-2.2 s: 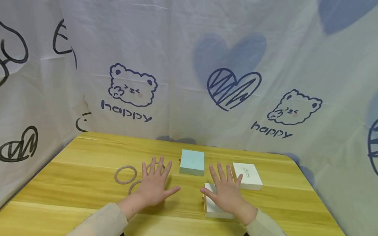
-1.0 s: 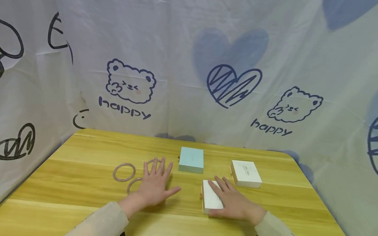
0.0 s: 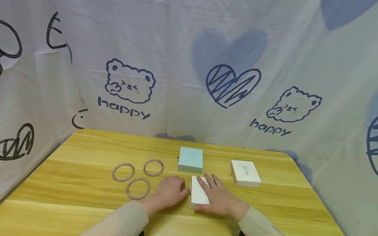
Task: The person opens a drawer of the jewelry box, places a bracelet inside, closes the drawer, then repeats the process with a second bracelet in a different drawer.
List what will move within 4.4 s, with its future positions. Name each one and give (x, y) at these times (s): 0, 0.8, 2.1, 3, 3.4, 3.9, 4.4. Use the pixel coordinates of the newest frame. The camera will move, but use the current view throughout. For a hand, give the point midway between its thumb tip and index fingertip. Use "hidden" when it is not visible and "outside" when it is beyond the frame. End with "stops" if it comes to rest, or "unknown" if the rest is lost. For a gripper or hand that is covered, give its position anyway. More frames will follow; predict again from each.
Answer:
white jewelry box with drawer: (203, 192) (201, 193) (196, 192) (194, 192) hidden hidden hidden
left hand: (185, 187) (182, 185) (170, 183) (167, 181) (164, 166) (158, 164) (157, 163)

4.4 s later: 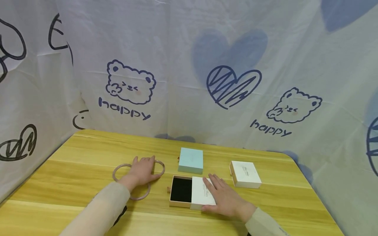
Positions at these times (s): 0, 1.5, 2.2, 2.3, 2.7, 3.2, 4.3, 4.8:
pale purple bangle bracelet: (155, 168) (170, 179) (180, 188) (180, 189) (182, 190) (182, 191) (186, 191) (186, 191)
left hand: (157, 163) (172, 174) (181, 183) (182, 183) (185, 185) (186, 186) (175, 185) (178, 186)

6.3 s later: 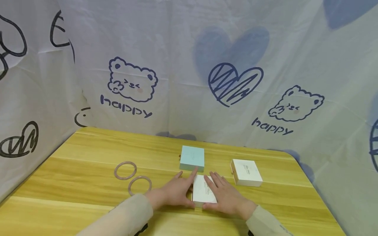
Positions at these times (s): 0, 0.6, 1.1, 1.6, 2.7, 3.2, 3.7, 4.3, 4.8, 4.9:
white jewelry box with drawer: (204, 191) (206, 192) (222, 200) (236, 202) stops
light blue jewelry box with drawer: (192, 159) (192, 159) (192, 159) (192, 159) (192, 158) (192, 159) (192, 170) (193, 179) stops
left hand: (196, 182) (191, 182) (185, 175) (184, 170) (171, 168) stops

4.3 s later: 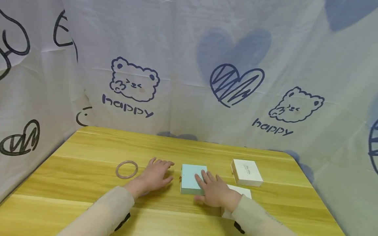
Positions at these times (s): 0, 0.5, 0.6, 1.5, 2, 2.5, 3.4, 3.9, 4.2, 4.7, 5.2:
light blue jewelry box with drawer: (194, 179) (194, 179) (194, 180) (194, 183) (194, 183) (192, 183) (187, 183) (187, 183) hidden hidden hidden
left hand: (174, 168) (173, 168) (174, 169) (180, 179) (178, 179) (173, 178) (163, 177) (163, 177) (155, 180) (143, 184) (142, 183)

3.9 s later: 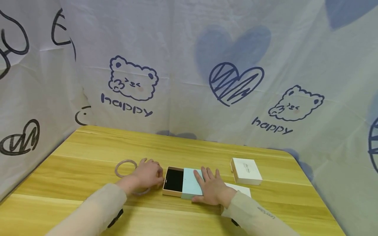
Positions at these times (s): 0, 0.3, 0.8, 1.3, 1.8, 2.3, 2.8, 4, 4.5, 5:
pale purple bangle bracelet: (141, 185) (141, 185) (141, 185) (141, 184) (143, 182) (147, 179) (159, 173) (174, 179) stops
left hand: (162, 177) (154, 179) (142, 183) (141, 182) (143, 179) (147, 175) (159, 170) (174, 175) (177, 177) (176, 178)

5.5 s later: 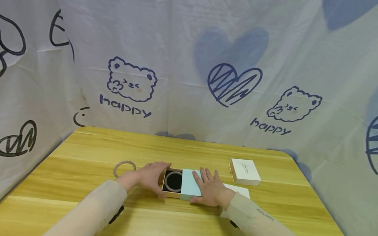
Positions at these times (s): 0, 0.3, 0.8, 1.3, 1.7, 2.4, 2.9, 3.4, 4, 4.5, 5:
light blue jewelry box with drawer: (185, 184) (185, 184) (186, 184) (188, 184) (190, 184) (193, 185) (194, 185) (194, 185) (196, 182) (196, 169) (197, 158)
left hand: (170, 175) (170, 175) (171, 175) (176, 176) (181, 177) (187, 177) (187, 177) (185, 175) (176, 169) (170, 169) (169, 172)

